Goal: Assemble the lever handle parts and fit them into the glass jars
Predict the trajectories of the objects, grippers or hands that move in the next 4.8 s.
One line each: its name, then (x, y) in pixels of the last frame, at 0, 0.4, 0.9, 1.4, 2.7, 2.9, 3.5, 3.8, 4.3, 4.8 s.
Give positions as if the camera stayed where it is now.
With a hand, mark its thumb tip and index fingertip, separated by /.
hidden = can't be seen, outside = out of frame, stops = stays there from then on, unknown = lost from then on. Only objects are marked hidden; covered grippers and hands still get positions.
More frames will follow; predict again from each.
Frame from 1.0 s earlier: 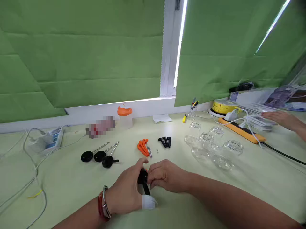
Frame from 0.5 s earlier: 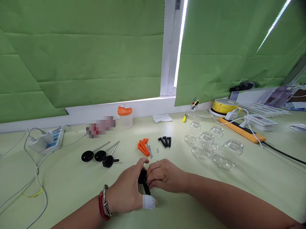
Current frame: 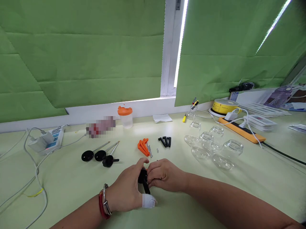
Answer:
right hand: (147, 185)/(149, 187) (147, 187)/(149, 185) (147, 189)/(149, 185) (146, 188)/(148, 184) (146, 187)/(148, 184) (145, 187)/(150, 184) (146, 187)/(148, 180) (148, 185)/(151, 183) stops

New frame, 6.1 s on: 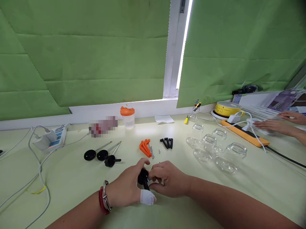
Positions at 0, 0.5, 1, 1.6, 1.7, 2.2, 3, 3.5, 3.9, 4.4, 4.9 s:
black and orange pump assembly: (144, 179) (144, 179) (144, 179) (145, 178) (145, 179) (146, 179) (146, 179) (146, 180) (146, 182) (146, 179) (150, 164)
left hand: (154, 199)/(153, 166) (155, 200)/(153, 167) (154, 199)/(152, 167) (156, 200)/(150, 162) (157, 201)/(150, 163) (158, 202)/(150, 161) (157, 198)/(149, 160) (157, 201)/(149, 160) (156, 203)/(149, 160) (155, 194)/(149, 159) (152, 182)/(148, 155)
right hand: (152, 186)/(154, 184) (152, 184)/(150, 183) (151, 181)/(149, 183) (150, 180)/(149, 183) (150, 180)/(150, 184) (149, 181)/(151, 184) (150, 180)/(151, 182) (150, 180)/(150, 181) (149, 182)/(151, 182) (149, 176)/(149, 187) (153, 174)/(156, 177)

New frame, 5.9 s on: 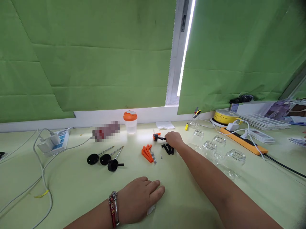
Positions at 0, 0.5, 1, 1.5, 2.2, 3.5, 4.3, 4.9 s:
black cap with metal rod: (113, 165) (113, 165) hidden hidden (126, 169) (144, 172) (149, 176) (149, 177)
orange lever handle: (145, 155) (145, 155) (145, 155) (145, 155) (141, 155) (161, 168) (161, 172) (159, 173)
left hand: (149, 204)/(165, 190) (144, 185)/(153, 178) (123, 160)/(116, 161) (125, 165)/(123, 163) (124, 165)/(123, 165) (151, 175)/(149, 168) (159, 187)/(157, 173) (159, 189)/(156, 175)

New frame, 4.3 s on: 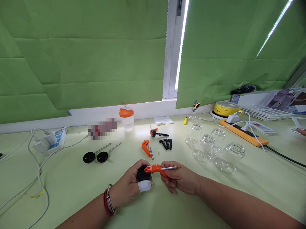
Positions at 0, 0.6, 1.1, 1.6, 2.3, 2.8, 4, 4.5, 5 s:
black cap with metal rod: (143, 174) (143, 175) (145, 179) (142, 181) (136, 168) (145, 168) (151, 172) stops
orange lever handle: (156, 169) (154, 170) (150, 183) (150, 174) (144, 163) (151, 163) (157, 166) stops
short metal plunger: hidden hidden hidden hidden hidden (151, 184) (152, 157) stops
left hand: (153, 184)/(152, 170) (153, 187)/(151, 172) (153, 189)/(154, 171) (144, 167)/(148, 162) (138, 156)/(142, 158) (145, 157)/(148, 160) (150, 158)/(155, 166) (149, 159)/(154, 171) (149, 158)/(155, 172)
right hand: (163, 172)/(164, 172) (162, 172)/(162, 173) (160, 179)/(161, 180) (160, 163)/(157, 167) (161, 165)/(155, 165) (164, 204)/(160, 204) (153, 153)/(151, 151) (151, 154)/(151, 152) (150, 154)/(151, 152)

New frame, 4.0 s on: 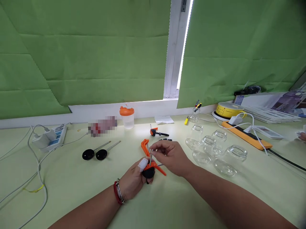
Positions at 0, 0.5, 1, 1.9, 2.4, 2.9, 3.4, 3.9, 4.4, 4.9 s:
black cap with metal rod: (149, 172) (150, 174) (150, 174) (150, 173) (150, 173) (148, 173) (153, 177) (145, 163) (141, 158) (137, 155)
orange lever handle: (155, 166) (156, 167) (156, 167) (156, 166) (152, 167) (146, 167) (146, 174) (150, 155) (144, 151) (141, 148)
black spout tube: (171, 144) (171, 144) (171, 144) (171, 144) (171, 144) (171, 144) (171, 144) (171, 144) (173, 140) (163, 146)
left hand: (148, 158)/(153, 165) (148, 158)/(153, 171) (147, 158)/(153, 172) (145, 157)/(154, 170) (145, 156)/(152, 171) (145, 155)/(153, 169) (156, 179)/(161, 163) (148, 161)/(151, 155) (144, 156)/(146, 151) (140, 151)/(140, 148)
right hand: (152, 153)/(149, 151) (150, 154)/(150, 151) (149, 153)/(149, 152) (149, 152)/(150, 152) (148, 155)/(149, 155) (149, 164)/(146, 167) (152, 183)/(147, 179) (171, 137)/(168, 137) (174, 142)/(174, 138) (164, 148)/(160, 145)

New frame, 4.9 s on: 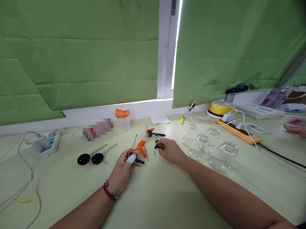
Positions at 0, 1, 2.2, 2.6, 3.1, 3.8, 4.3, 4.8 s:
black cap with metal rod: (133, 157) (132, 158) (132, 159) (134, 154) (135, 156) (135, 157) (137, 160) (138, 168)
orange lever handle: (137, 149) (135, 149) (135, 150) (131, 155) hidden hidden hidden hidden
black spout tube: (159, 146) (148, 162) (147, 164) (149, 171) (147, 176) (145, 179) (145, 181) (141, 182)
left hand: (136, 153)/(137, 150) (140, 162)/(137, 151) (139, 164)/(129, 146) (147, 172)/(132, 145) (152, 182)/(138, 145) (153, 182)/(143, 150) (149, 183)/(146, 153) (150, 193)/(144, 155)
right hand: (160, 149)/(157, 146) (150, 164)/(144, 163) (147, 170)/(139, 164) (143, 167)/(140, 162) (142, 170)/(140, 164) (141, 172)/(139, 166) (142, 177)/(138, 168) (158, 148)/(155, 147)

